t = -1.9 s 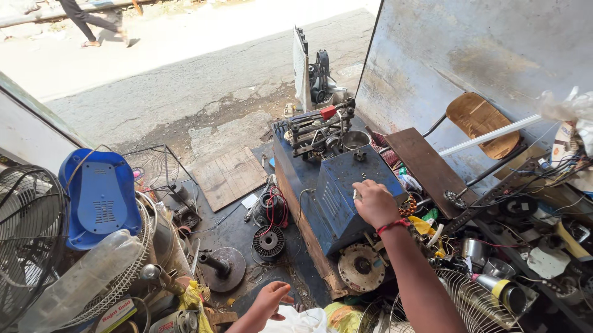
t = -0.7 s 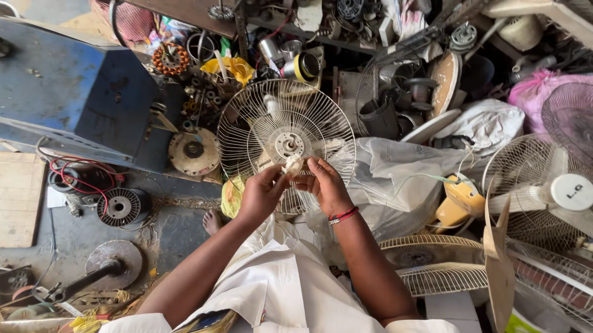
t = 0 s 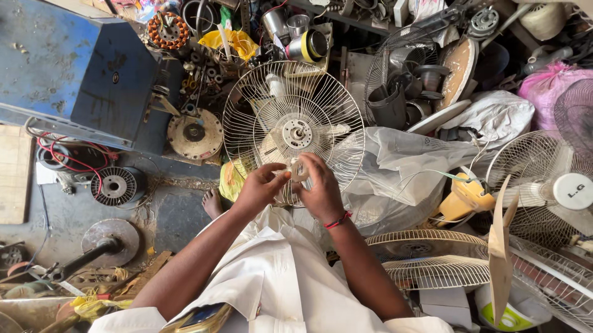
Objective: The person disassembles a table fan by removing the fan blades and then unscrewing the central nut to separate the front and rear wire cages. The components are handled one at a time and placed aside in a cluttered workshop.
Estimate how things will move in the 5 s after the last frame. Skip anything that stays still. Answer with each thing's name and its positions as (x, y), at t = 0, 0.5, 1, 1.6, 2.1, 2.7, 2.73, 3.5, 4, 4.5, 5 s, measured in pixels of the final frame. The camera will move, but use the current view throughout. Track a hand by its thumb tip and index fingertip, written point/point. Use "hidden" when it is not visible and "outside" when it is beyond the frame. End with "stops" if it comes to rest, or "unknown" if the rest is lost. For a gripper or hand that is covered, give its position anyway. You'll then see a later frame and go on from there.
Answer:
white plastic lock nut: (298, 170) (309, 131) (301, 133) stops
left hand: (287, 176)/(285, 170) (246, 167)/(230, 165) (247, 167)/(242, 168) (248, 167)/(241, 173) (248, 167)/(241, 172) (247, 168)/(243, 173) stops
right hand: (298, 184)/(305, 157) (307, 140)/(307, 115) (300, 143)/(294, 119) (299, 142)/(294, 119) (297, 143)/(294, 120) (293, 143)/(301, 122) (293, 144)/(302, 123) (297, 142)/(293, 119) (293, 141)/(298, 125) (288, 138)/(305, 128) (292, 138)/(310, 130)

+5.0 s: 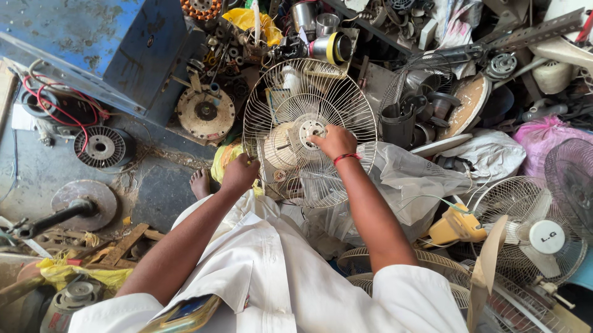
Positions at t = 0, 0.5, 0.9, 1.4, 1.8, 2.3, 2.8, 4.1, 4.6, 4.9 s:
left hand: (257, 161)/(253, 164) (258, 162)/(252, 165) (257, 162)/(252, 166) (257, 161)/(251, 165) (256, 162)/(251, 163) (257, 162)/(252, 163) (257, 162)/(253, 164) (261, 168)/(257, 169) (263, 170)/(256, 171) (265, 171)/(259, 171)
right hand: (307, 140)/(324, 134) (307, 142)/(315, 127) (306, 133)/(319, 125) (311, 132)/(321, 128) (311, 142)/(309, 123) (307, 143)/(311, 124) (304, 132)/(321, 129) (305, 128)/(322, 130) (304, 136)/(317, 132) (304, 122)/(322, 127)

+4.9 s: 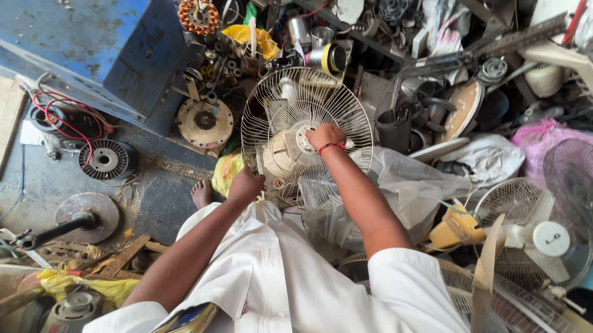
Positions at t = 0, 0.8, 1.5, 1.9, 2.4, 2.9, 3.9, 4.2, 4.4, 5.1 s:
right hand: (299, 128)/(317, 132) (295, 139)/(313, 137) (304, 148)/(306, 130) (297, 140)/(314, 138) (307, 149)/(306, 125) (303, 149)/(306, 131) (314, 147)/(306, 123) (308, 144)/(307, 128) (309, 146)/(305, 127) (300, 148)/(317, 132)

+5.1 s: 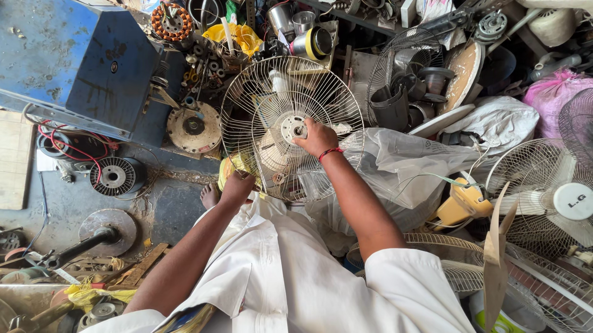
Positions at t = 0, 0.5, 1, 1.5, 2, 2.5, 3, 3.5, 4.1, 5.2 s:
left hand: (254, 176)/(254, 177) (255, 175)/(254, 175) (248, 164)/(245, 162) (246, 166)/(245, 161) (245, 167)/(244, 161) (246, 168)/(246, 161) (246, 169)/(245, 161) (247, 167)/(246, 162) (248, 167)/(246, 164) (252, 170)/(245, 168)
right hand: (289, 139)/(304, 120) (298, 126)/(310, 122) (338, 128)/(349, 112) (295, 140)/(292, 110) (286, 135)/(305, 117) (295, 140)/(295, 113) (295, 141)/(296, 118) (291, 139)/(302, 120) (290, 136)/(306, 122) (289, 132)/(312, 127)

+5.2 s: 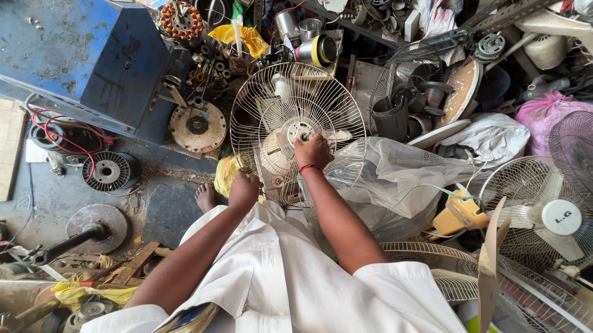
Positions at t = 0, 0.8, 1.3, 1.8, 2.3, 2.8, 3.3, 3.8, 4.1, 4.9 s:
white plastic lock nut: (304, 136) (293, 135) (291, 135) (287, 133) (300, 136) stops
white table fan with wire cage: (299, 134) (296, 135) (295, 136) (295, 137) (294, 137) (298, 139) (306, 148) (311, 154) (312, 156) (299, 155)
left hand: (255, 173)/(248, 171) (278, 194)/(260, 188) (242, 147)/(236, 154) (257, 176)/(249, 170) (248, 159)/(242, 161) (241, 148)/(239, 135) (253, 170)/(243, 151) (264, 184)/(256, 157) (264, 191)/(255, 163) (262, 197)/(254, 164)
right hand: (294, 137)/(316, 134) (290, 134)/(312, 138) (287, 143)/(312, 130) (292, 145)/(303, 121) (335, 141)/(353, 126) (354, 167)/(356, 161) (353, 172)/(354, 168) (337, 173)/(342, 169) (337, 179)/(341, 174) (315, 173)/(318, 167)

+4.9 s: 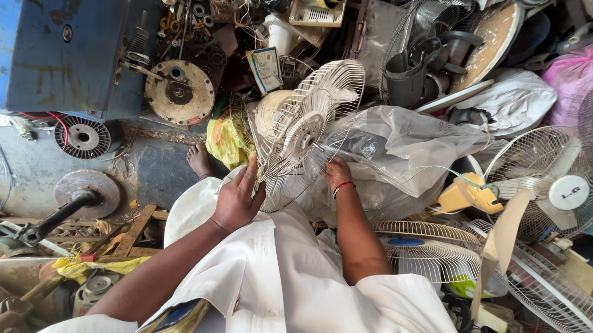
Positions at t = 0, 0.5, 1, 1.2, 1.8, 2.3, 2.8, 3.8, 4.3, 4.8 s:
white plastic lock nut: (308, 142) hidden hidden hidden hidden hidden hidden hidden (360, 163) (360, 163)
white table fan with wire cage: (303, 135) (310, 138) (315, 136) (317, 132) (326, 133) (322, 143) (320, 145) (317, 149) (314, 144) (311, 141)
left hand: (263, 188)/(253, 153) (276, 201)/(269, 165) (289, 198)/(280, 162) (297, 192)/(286, 156) (289, 188)/(283, 151) (283, 194)/(273, 159) (278, 197)/(270, 168) (271, 198)/(265, 171) (271, 194)/(265, 169) (268, 192)/(260, 170)
right hand: (319, 152)/(322, 143) (311, 147)/(318, 137) (309, 143)/(313, 131) (310, 142)/(315, 131) (322, 134)/(320, 125) (303, 143)/(319, 128) (304, 144)/(319, 129) (303, 147)/(319, 135) (302, 147)/(322, 133) (302, 148)/(323, 132)

